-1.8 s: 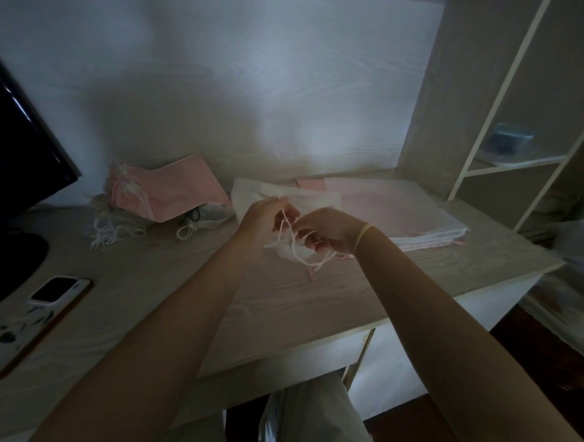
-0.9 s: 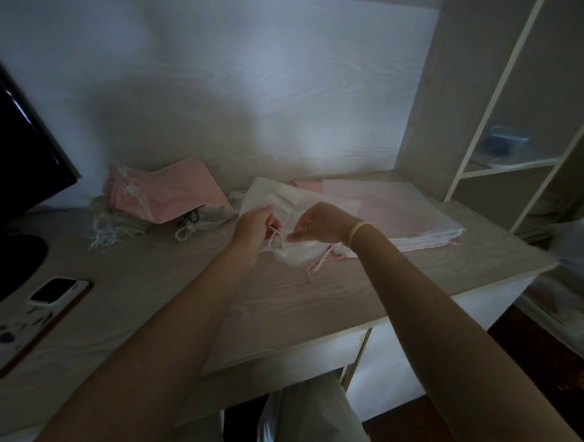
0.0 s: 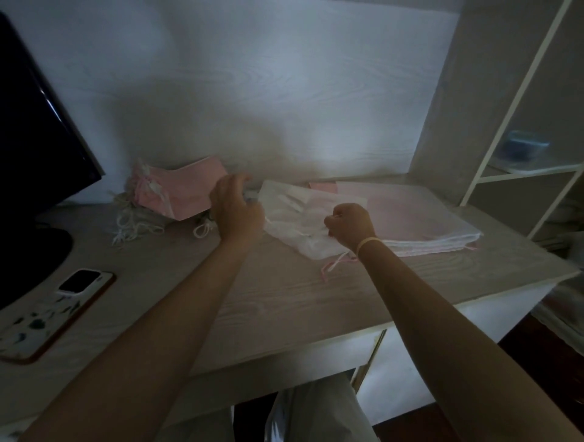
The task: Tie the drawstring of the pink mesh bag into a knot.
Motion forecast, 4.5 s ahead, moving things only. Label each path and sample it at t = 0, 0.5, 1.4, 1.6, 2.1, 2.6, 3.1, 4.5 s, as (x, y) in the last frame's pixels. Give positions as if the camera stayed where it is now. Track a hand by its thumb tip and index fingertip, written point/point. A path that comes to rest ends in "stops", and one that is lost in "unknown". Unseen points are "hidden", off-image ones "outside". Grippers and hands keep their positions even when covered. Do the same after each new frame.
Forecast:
white mesh drawstring bag: (301, 217) (305, 215) (294, 208) (289, 206) (293, 210) (295, 208) (290, 203) (304, 203)
left hand: (251, 205)/(246, 179) (291, 231)/(286, 237) (308, 219)/(308, 223) (305, 228)/(310, 234) (295, 218)/(308, 230) (291, 219)/(297, 220) (295, 214)/(288, 217) (298, 223)/(295, 220)
right hand: (334, 223)/(334, 231) (324, 215)/(338, 221) (316, 203)/(321, 216) (300, 204)/(303, 215) (323, 190)/(311, 187) (324, 212)/(322, 213) (299, 222)/(302, 217) (300, 224)/(298, 228)

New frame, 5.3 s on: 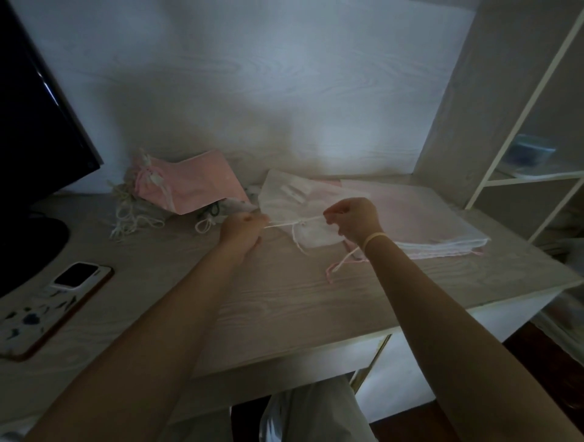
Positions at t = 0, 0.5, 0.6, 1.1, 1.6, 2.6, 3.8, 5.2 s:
white mesh drawstring bag: (304, 206) (283, 163) (246, 157) (201, 165) (201, 184) (214, 190) stops
white mesh drawstring bag: (411, 213) (411, 213) (411, 213) (411, 213) (411, 213) (411, 213) (323, 207) (322, 208)
left hand: (268, 214)/(267, 226) (227, 179)/(216, 171) (203, 176)/(192, 164) (191, 182)/(190, 174) (200, 229)/(187, 191) (351, 226)/(346, 235) (276, 217)/(275, 233) (265, 211)/(287, 209)
right hand: (331, 217)/(326, 215) (303, 170)/(302, 174) (266, 156)/(261, 160) (208, 195)/(197, 191) (209, 229)/(225, 191) (371, 238)/(379, 233) (387, 239)/(393, 230) (363, 240)/(371, 244)

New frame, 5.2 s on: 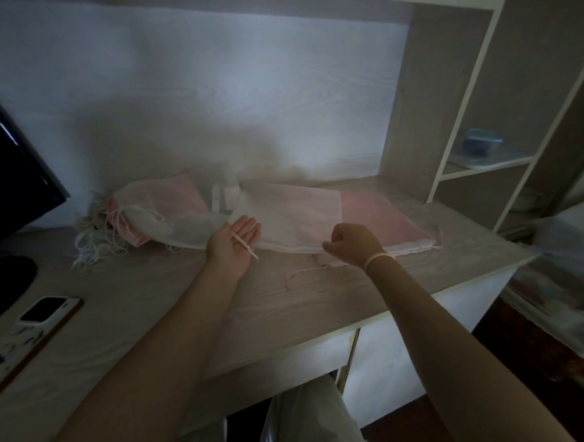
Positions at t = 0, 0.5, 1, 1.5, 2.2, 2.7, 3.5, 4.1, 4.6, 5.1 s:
white mesh drawstring bag: (292, 217) (284, 213) (284, 211) (273, 209) (252, 198) (266, 210) (265, 207) (270, 203) (272, 208) (281, 202)
left hand: (232, 225)/(253, 222) (216, 215)/(235, 220) (250, 225)/(253, 238) (279, 237)/(258, 246) (288, 188)/(287, 208) (280, 235)/(285, 240) (293, 248)/(293, 245) (288, 216)/(291, 221) (298, 242)/(291, 251) (286, 227)/(289, 237)
right hand: (327, 242)/(335, 246) (352, 221)/(360, 240) (328, 205)/(332, 214) (306, 246)/(317, 240) (270, 229)/(275, 204) (315, 190)/(311, 198) (303, 252)/(306, 236) (298, 240)/(289, 246) (271, 175)/(270, 186) (287, 232)/(282, 228)

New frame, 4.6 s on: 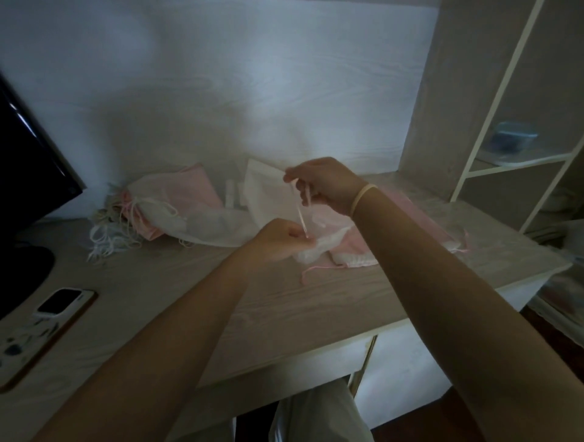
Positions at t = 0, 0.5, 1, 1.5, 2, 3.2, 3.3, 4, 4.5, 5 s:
white mesh drawstring bag: (287, 204) (295, 197) (335, 184) (300, 200) (292, 205) (309, 198) (310, 199) (308, 196) (301, 199) (312, 199)
left hand: (313, 241)/(306, 251) (301, 225)/(304, 236) (289, 217)/(296, 225) (292, 211)/(295, 217) (294, 224)/(293, 230) (284, 227)/(289, 223) (284, 226)/(287, 224) (287, 229)/(286, 231) stops
right hand: (287, 171)/(286, 182) (302, 230)/(297, 226) (303, 209)/(318, 219) (309, 207)/(307, 210) (295, 231)/(303, 231) (296, 231)/(291, 232) (294, 231)/(289, 228) (309, 214)/(310, 219) (304, 199)/(313, 204) (291, 239)/(298, 240)

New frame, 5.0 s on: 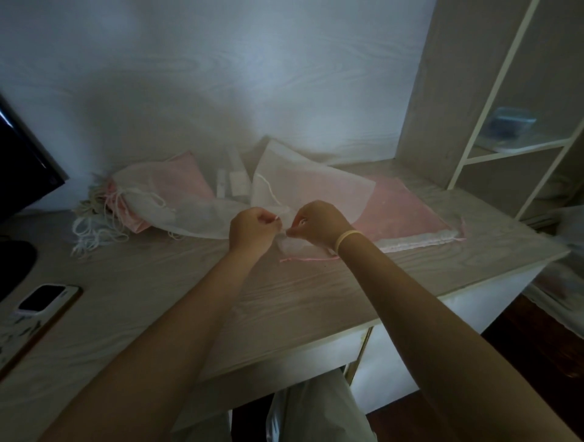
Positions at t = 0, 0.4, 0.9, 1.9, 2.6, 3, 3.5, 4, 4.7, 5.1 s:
white mesh drawstring bag: (307, 188) (307, 190) (306, 190) (292, 188) (301, 182) (301, 186) (311, 187) (318, 189) (314, 190) (327, 196)
left hand: (278, 219)/(275, 219) (255, 219)/(255, 224) (275, 227)/(275, 227) (300, 223)/(292, 238) (281, 211)/(289, 222) (276, 211)/(285, 216) (287, 210)/(278, 210) (296, 219)/(289, 224) (286, 220)/(280, 225) (287, 215)/(284, 210)
right hand: (285, 230)/(292, 230) (310, 223)/(310, 224) (305, 224)/(305, 224) (302, 193)/(295, 183) (288, 215)/(287, 211) (301, 215)/(301, 215) (286, 223)/(288, 211) (295, 213)/(295, 211) (295, 213)/(292, 216) (293, 219)/(290, 221)

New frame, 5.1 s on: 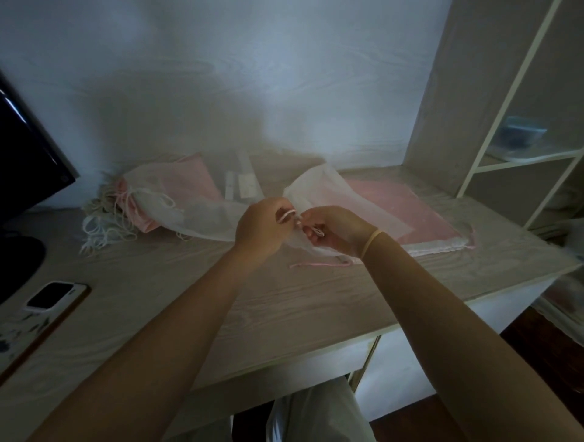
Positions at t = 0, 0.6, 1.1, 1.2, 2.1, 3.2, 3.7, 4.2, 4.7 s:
white mesh drawstring bag: (338, 200) (337, 203) (327, 204) (328, 201) (326, 204) (182, 183) (171, 192) (178, 193) (219, 179)
left hand: (297, 219)/(294, 213) (297, 217)/(295, 221) (272, 223)/(262, 234) (271, 224)/(254, 239) (247, 220)/(246, 223) (193, 237)/(171, 185) (182, 232)/(160, 196) (219, 192)/(212, 159) (232, 212)/(219, 200)
right hand: (303, 223)/(299, 225) (300, 218)/(297, 224) (314, 212)/(312, 209) (319, 214)/(316, 212) (291, 270)/(294, 219) (189, 223)/(203, 175) (187, 230)/(201, 191) (236, 202)/(235, 197) (330, 244)/(339, 240)

